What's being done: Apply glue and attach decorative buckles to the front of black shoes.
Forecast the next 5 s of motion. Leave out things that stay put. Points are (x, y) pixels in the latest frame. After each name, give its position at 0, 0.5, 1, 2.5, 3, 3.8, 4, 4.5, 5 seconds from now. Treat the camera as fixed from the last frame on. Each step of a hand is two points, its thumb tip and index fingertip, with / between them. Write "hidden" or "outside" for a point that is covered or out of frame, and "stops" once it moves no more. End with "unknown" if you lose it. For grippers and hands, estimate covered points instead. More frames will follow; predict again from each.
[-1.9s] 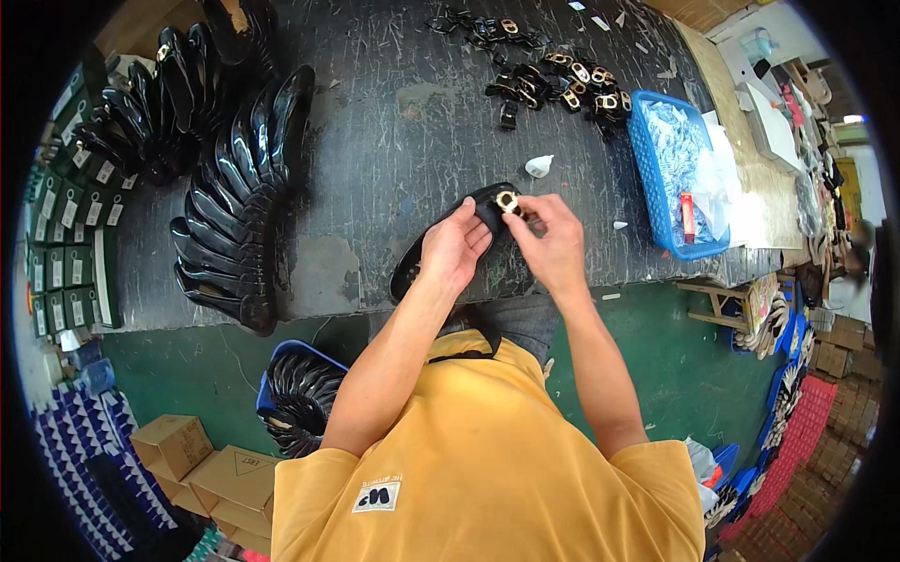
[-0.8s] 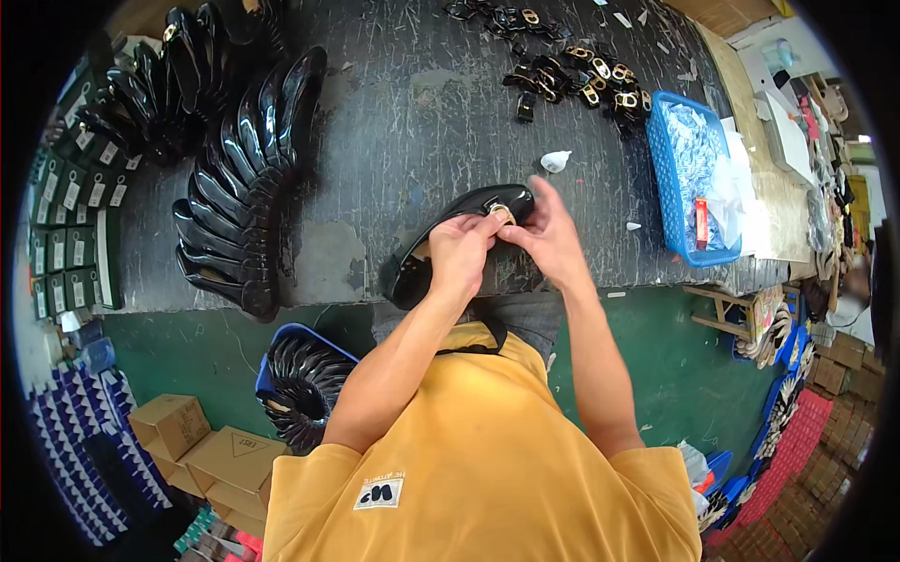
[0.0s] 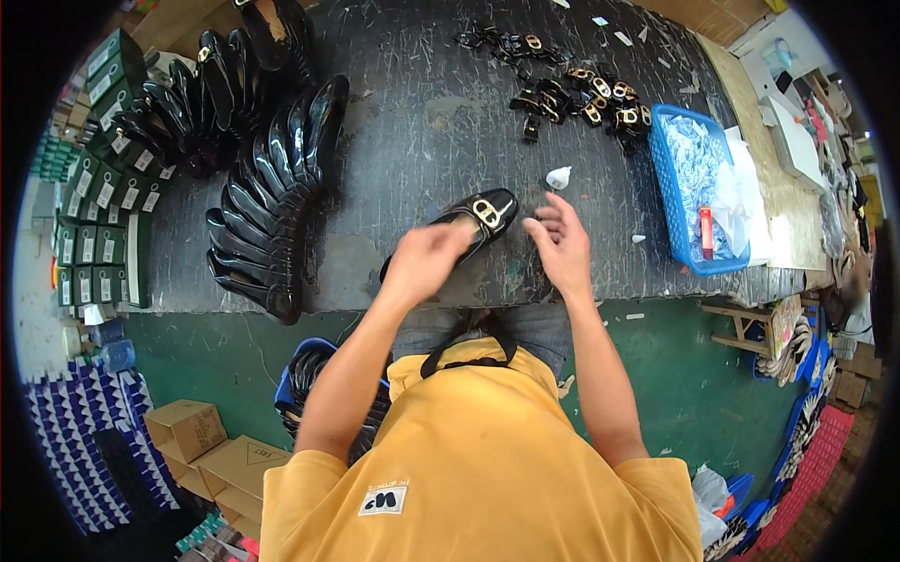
black patent shoe: (453, 236) (218, 60) (189, 95) stops
black patent shoe: (328, 126) (328, 126) (328, 126) (456, 249) stops
small white glue bottle: (558, 177) (558, 177) (558, 177) (510, 237) (509, 237) (549, 195) (547, 172) stops
gold buckle on black strap: (487, 214) (186, 38) (169, 76) stops
gold buckle on black strap: hidden hidden hidden hidden hidden hidden (588, 112) (590, 118) (576, 211)
left hand: (450, 223)/(460, 232) (276, 117)/(261, 130) (234, 108)/(216, 109) (471, 208)/(485, 211) (475, 208)/(489, 215) (473, 206)/(487, 209) stops
right hand: (523, 225)/(545, 195) (546, 234)/(552, 222) (543, 234)/(546, 223) (511, 245)/(518, 238) (514, 246)/(521, 240) (546, 206)/(549, 199) (546, 184)/(554, 172) (590, 128)/(598, 123) (579, 223)/(585, 212)

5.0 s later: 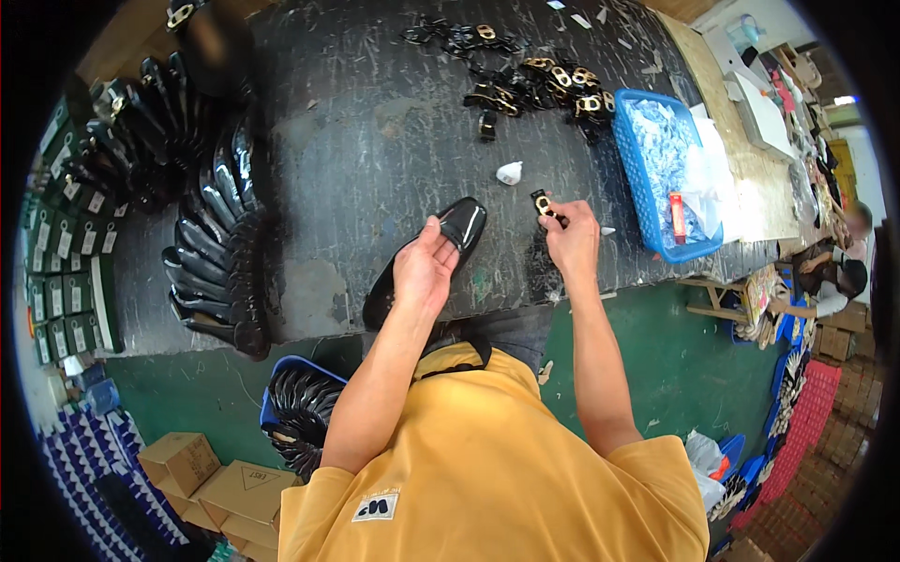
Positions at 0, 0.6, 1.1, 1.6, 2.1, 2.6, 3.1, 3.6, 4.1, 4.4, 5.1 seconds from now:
black patent shoe: (422, 260) (417, 261) (417, 263) (417, 265) (417, 265) (421, 256) (163, 75) (178, 63) stops
black patent shoe: (243, 166) (243, 166) (243, 166) (243, 166) (243, 166) (243, 166) (243, 161) (243, 156) (243, 151) (409, 219) (431, 256)
small white glue bottle: (509, 173) (509, 173) (509, 173) (509, 173) (509, 173) (509, 173) (509, 173) (509, 173) (509, 173) (509, 173) (495, 245)
gold buckle on black strap: (543, 207) (450, 226) (446, 228) (454, 236) (455, 234) (447, 226) (132, 43) (145, 51) stops
left hand: (431, 214)/(447, 214) (434, 212)/(453, 213) (438, 213)/(454, 216) (460, 230)/(461, 231) (457, 232)/(463, 241) (413, 291)/(397, 262) (238, 129)/(221, 118) (224, 78)/(214, 76) (255, 174)/(250, 164) (371, 221)/(373, 204) (443, 205)/(462, 210)
right hand: (547, 217)/(552, 206) (468, 236)/(470, 214) (469, 237)/(470, 217) (472, 238)/(487, 198) (462, 247)/(477, 225) (495, 221)/(507, 196) (509, 227)/(513, 218) (503, 229)/(506, 222) (505, 229)/(507, 225) (511, 195)/(533, 173) (493, 251)/(502, 243)

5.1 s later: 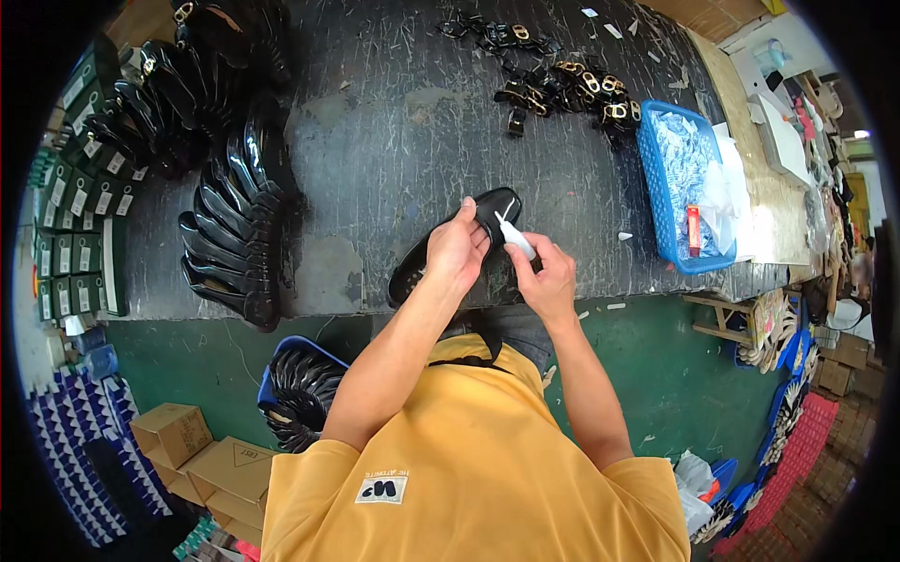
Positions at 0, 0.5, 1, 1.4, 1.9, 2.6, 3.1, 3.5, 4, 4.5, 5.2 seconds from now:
small white glue bottle: (516, 239) (509, 234) (514, 241) (530, 236) (544, 175) stops
gold buckle on black strap: hidden hidden hidden hidden hidden (556, 237) (551, 233) (487, 209) (481, 215) stops
left hand: (466, 196)/(484, 203) (470, 199)/(488, 207) (470, 200)/(486, 206) (470, 196)/(485, 201) (456, 203)/(469, 203) (457, 203)/(471, 204) (459, 204)/(472, 205) (461, 202)/(476, 206) (463, 200)/(481, 206) (484, 212)/(482, 217) (466, 207)/(474, 214)
right hand: (512, 246)/(522, 238) (511, 243)/(518, 237) (515, 248)/(522, 243) (531, 242)/(532, 237) (561, 176)/(572, 159) (569, 249)/(575, 246) (551, 247)/(560, 240) (497, 223)/(504, 207) (495, 227)/(501, 210) (491, 229)/(509, 201) (482, 234)/(506, 200)

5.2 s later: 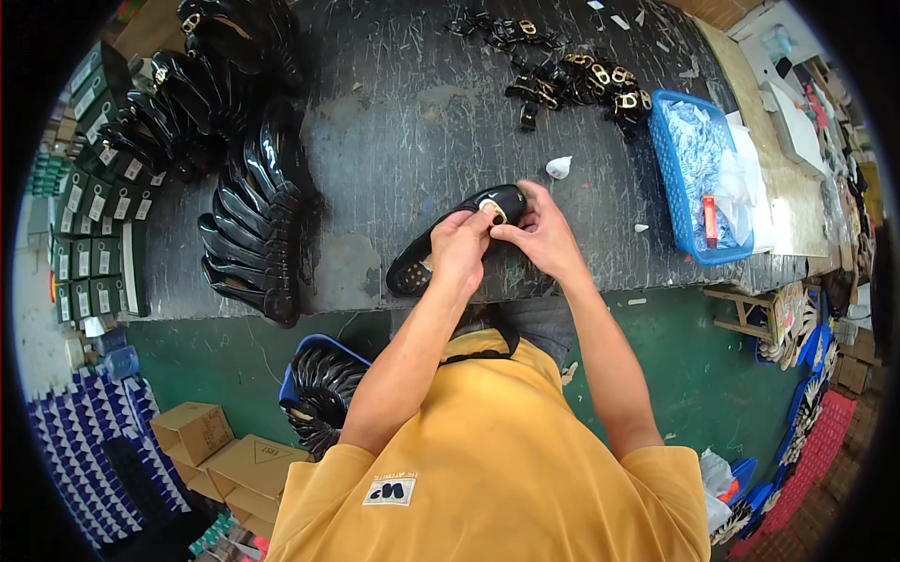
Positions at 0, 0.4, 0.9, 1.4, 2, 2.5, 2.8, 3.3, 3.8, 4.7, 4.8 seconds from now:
black patent shoe: (453, 236) (454, 237) (146, 243) (162, 249) stops
black patent shoe: (278, 148) (278, 148) (278, 148) (278, 148) (446, 229) (452, 244) stops
small white glue bottle: (558, 167) (558, 167) (558, 167) (558, 167) (559, 166) (523, 224) (506, 229) (504, 228) (513, 239) (553, 167) (553, 167)
gold buckle on black strap: (492, 211) (493, 205) (128, 215) (158, 216) stops
gold buckle on black strap: hidden hidden hidden hidden hidden hidden hidden hidden hidden (630, 104) (615, 142)
left hand: (482, 201)/(491, 207) (421, 298)/(424, 285) (177, 264)/(166, 261) (219, 171)/(199, 167) (425, 198)/(443, 165) (460, 208)/(476, 206) (466, 200)/(481, 204) (466, 202)/(480, 200) stops
right hand: (499, 227)/(522, 193) (462, 403)/(449, 396) (461, 259)/(448, 238) (548, 266)/(548, 251) (559, 178)/(579, 158) (521, 232)/(529, 225) (510, 238)/(515, 228) (512, 235)/(517, 225) (523, 248)/(527, 241) (617, 115)/(629, 118) (616, 151)/(624, 149)

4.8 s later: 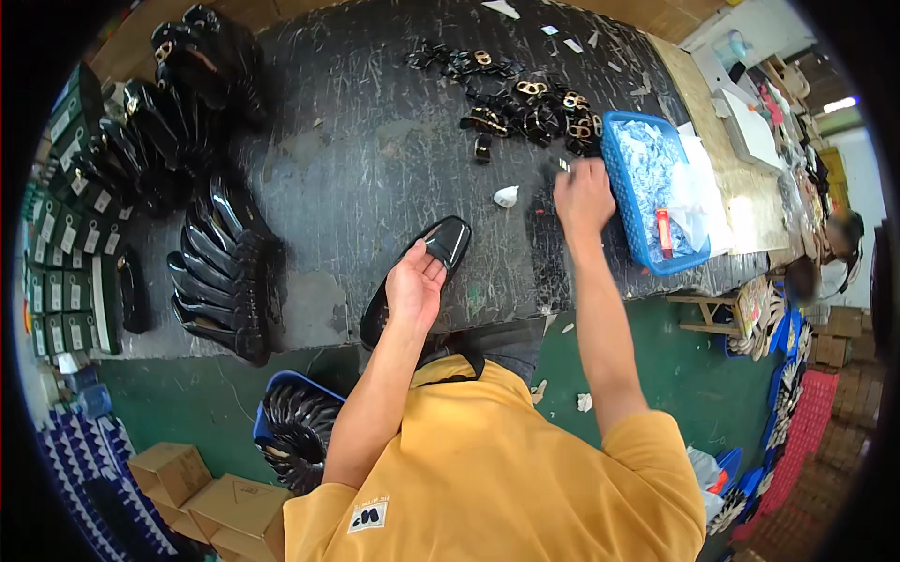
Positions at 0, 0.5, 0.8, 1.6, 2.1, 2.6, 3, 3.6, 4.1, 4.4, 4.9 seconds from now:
black patent shoe: (415, 278) (413, 279) (415, 281) (410, 283) (408, 283) (403, 288) (398, 274) (112, 240) (123, 275) (121, 286) (121, 286)
black patent shoe: (228, 211) (228, 211) (228, 211) (228, 211) (228, 211) (228, 211) (228, 211) (228, 211) (228, 211) (228, 211) (354, 211)
gold buckle on black strap: (565, 166) (527, 238) (528, 241) (432, 247) (439, 253) (437, 259) (435, 248) (95, 220) (110, 253) stops
left hand: (418, 240)/(430, 234) (414, 241)/(430, 235) (420, 240)/(434, 237) (420, 239)/(436, 234) (444, 247)/(448, 248) (441, 260)/(449, 268) (416, 248)/(423, 255) (163, 276)/(155, 282) (144, 295)/(138, 300) (171, 225)/(152, 227) (335, 183)/(354, 146)
right hand: (566, 175)/(574, 171) (531, 254)/(538, 241) (531, 254)/(540, 240) (453, 256)/(456, 238) (455, 261)/(465, 226) (442, 273)/(455, 252) (449, 255)/(468, 216) (502, 244)/(503, 232) (500, 252)/(500, 242) (489, 255)/(488, 246) (511, 222)/(528, 205)

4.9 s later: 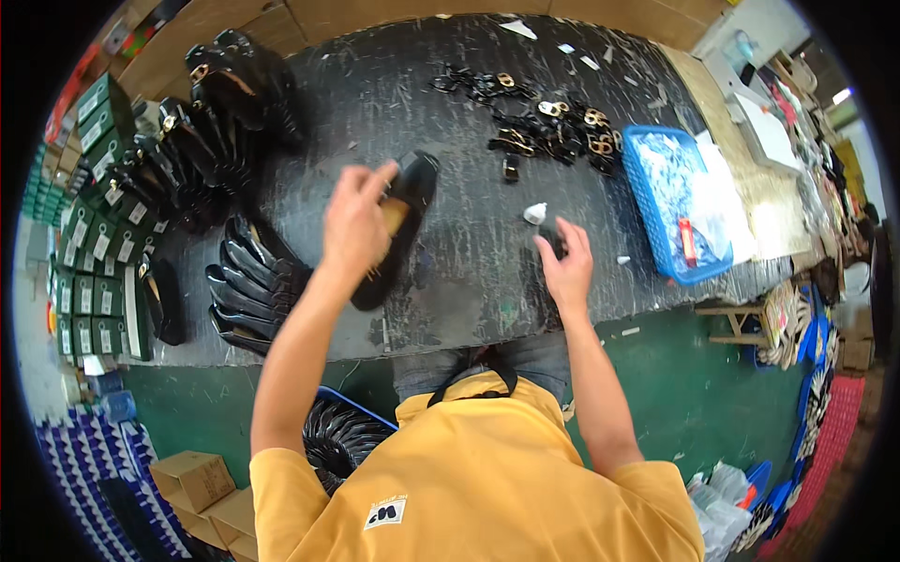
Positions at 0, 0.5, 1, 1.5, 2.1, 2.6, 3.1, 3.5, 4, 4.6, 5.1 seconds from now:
black patent shoe: (394, 229) (446, 291) stops
small white glue bottle: (536, 214) (528, 251) (493, 274) (493, 275) (511, 277) (493, 275) (501, 283) (528, 248) (578, 179) (521, 208) (521, 208)
gold buckle on black strap: (510, 169) (510, 169) (510, 169) (510, 169) (510, 169) (510, 169) (510, 169) (510, 169) (510, 169) (510, 169) (564, 245)
left hand: (374, 203)/(391, 168) (455, 268)/(459, 262) (456, 254)/(470, 253) stops
right hand: (541, 238)/(556, 222) (521, 255)/(529, 249) (497, 281)/(502, 273) (500, 281)/(504, 273) (512, 284)/(514, 278) (495, 279)/(500, 271) (505, 289)/(510, 283) (527, 257)/(524, 251) (580, 185)/(575, 175) (525, 182)/(521, 162) (580, 246)/(580, 241)

